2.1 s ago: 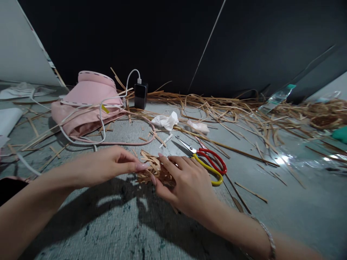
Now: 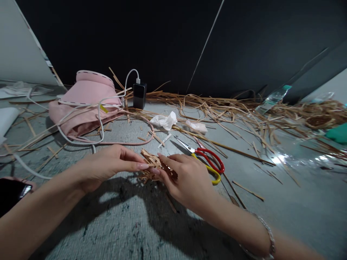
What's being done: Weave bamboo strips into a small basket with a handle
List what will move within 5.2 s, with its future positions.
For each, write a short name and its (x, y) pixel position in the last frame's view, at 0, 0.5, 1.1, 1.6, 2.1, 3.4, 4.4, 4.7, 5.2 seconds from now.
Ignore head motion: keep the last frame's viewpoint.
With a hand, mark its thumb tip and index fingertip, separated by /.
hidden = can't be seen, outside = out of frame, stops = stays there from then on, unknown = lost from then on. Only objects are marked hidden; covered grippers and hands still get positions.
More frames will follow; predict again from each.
small woven bamboo basket: (164, 172) (163, 173) (165, 173) (165, 173) (164, 173) (169, 174) (169, 173) (170, 173) (173, 173)
left hand: (151, 167)/(155, 166) (146, 166)/(152, 169) (150, 162)/(158, 164) (149, 163)/(159, 160) (148, 161)/(151, 158) (150, 167)/(152, 162) (154, 167)/(161, 165) (152, 166)/(157, 164) (157, 166)/(162, 164)
right hand: (158, 169)/(157, 157) (156, 170)/(154, 159) (161, 166)/(156, 160) (157, 170)/(156, 160) (156, 171)/(148, 151) (161, 171)/(151, 165) (159, 169)/(157, 152) (159, 168)/(156, 154) (162, 165)/(158, 161)

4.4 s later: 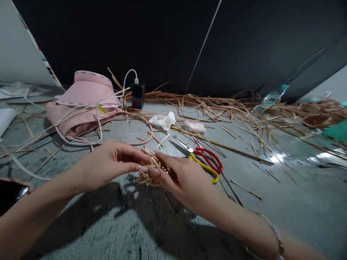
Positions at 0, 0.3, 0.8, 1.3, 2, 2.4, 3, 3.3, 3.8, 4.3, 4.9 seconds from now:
small woven bamboo basket: (165, 173) (166, 172) (168, 173) (170, 172) (171, 171) (172, 170) (173, 170) (172, 170) (171, 173) stops
left hand: (149, 167)/(156, 164) (147, 166)/(152, 164) (152, 166)/(158, 164) (151, 163)/(151, 162) (150, 164)/(145, 169) (146, 170)/(152, 173) (148, 168)/(152, 176) (147, 166)/(153, 173) (152, 163)/(153, 161) (157, 159)/(157, 164) (155, 160)/(155, 169)
right hand: (154, 169)/(153, 152) (154, 168)/(152, 154) (158, 165)/(154, 161) (158, 163)/(157, 161) (160, 160)/(162, 162) (159, 160)/(163, 162) (159, 160)/(164, 163) (160, 160)/(165, 163) (159, 163)/(162, 165) (157, 163)/(159, 163) (158, 170)/(157, 163)

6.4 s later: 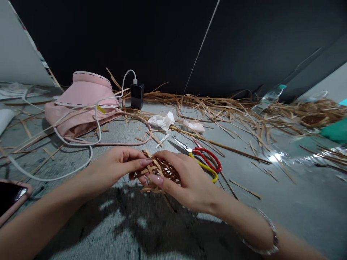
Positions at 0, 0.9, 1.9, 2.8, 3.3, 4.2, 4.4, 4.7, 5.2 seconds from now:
left hand: (155, 161)/(152, 174) (157, 169)/(157, 177) (156, 170)/(160, 170) (151, 173)/(162, 172) (150, 169)/(157, 170) (151, 166)/(151, 160) (150, 168)/(152, 164) (156, 159)/(153, 165) (156, 160)/(153, 164)
right hand: (151, 176)/(151, 165) (148, 169)/(156, 170) (154, 164)/(157, 172) (153, 168)/(156, 171) (154, 166)/(153, 167) (154, 165)/(156, 170) (154, 165)/(155, 169) (153, 168)/(155, 173) (154, 167)/(156, 173)

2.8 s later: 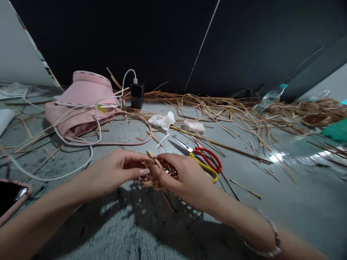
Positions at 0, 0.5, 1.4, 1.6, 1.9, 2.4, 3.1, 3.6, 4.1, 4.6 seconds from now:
left hand: (151, 173)/(162, 171) (151, 169)/(158, 170) (151, 166)/(151, 159) (150, 168)/(152, 163) (157, 159)/(154, 165) (156, 159)/(153, 163) (154, 163)/(149, 170) (151, 161)/(152, 169) (148, 161)/(151, 167) (152, 163)/(155, 169)

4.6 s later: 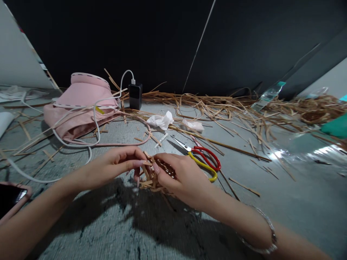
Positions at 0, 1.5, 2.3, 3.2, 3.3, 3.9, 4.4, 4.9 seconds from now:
left hand: (146, 163)/(149, 169) (146, 160)/(134, 174) (145, 160)/(139, 168) (148, 154)/(148, 167) (148, 153)/(148, 167) (151, 164)/(150, 168) (152, 165)/(145, 172) (154, 161)/(153, 169)
right hand: (154, 166)/(155, 171) (149, 167)/(151, 170) (150, 168)/(151, 173) (149, 198)/(148, 159) (150, 193)/(148, 159) (150, 188)/(149, 159) (149, 189)/(148, 159) (151, 184)/(152, 148)

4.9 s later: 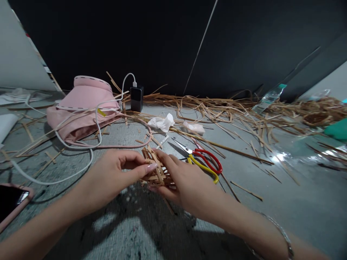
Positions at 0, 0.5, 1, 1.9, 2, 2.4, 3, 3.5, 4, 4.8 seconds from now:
small woven bamboo basket: (166, 177) (166, 176) (165, 177) (168, 175) (172, 177) (165, 166) (148, 163) (143, 171) (138, 187) (144, 188)
left hand: (156, 165)/(156, 173) (156, 164)/(158, 167) (157, 160)/(154, 165) (148, 147)/(139, 142) (131, 127)/(130, 135) (162, 170)/(156, 144) (163, 171)/(149, 147) (155, 182)/(156, 149) (146, 199)/(156, 162) (162, 189)/(161, 158)
right hand: (153, 187)/(154, 151) (157, 183)/(154, 150) (157, 186)/(153, 151) (153, 184)/(154, 149) (153, 180)/(155, 150) (164, 160)/(157, 142) (184, 136)/(188, 115) (181, 145)/(176, 144) (173, 163)/(172, 169) (165, 171)/(165, 170)

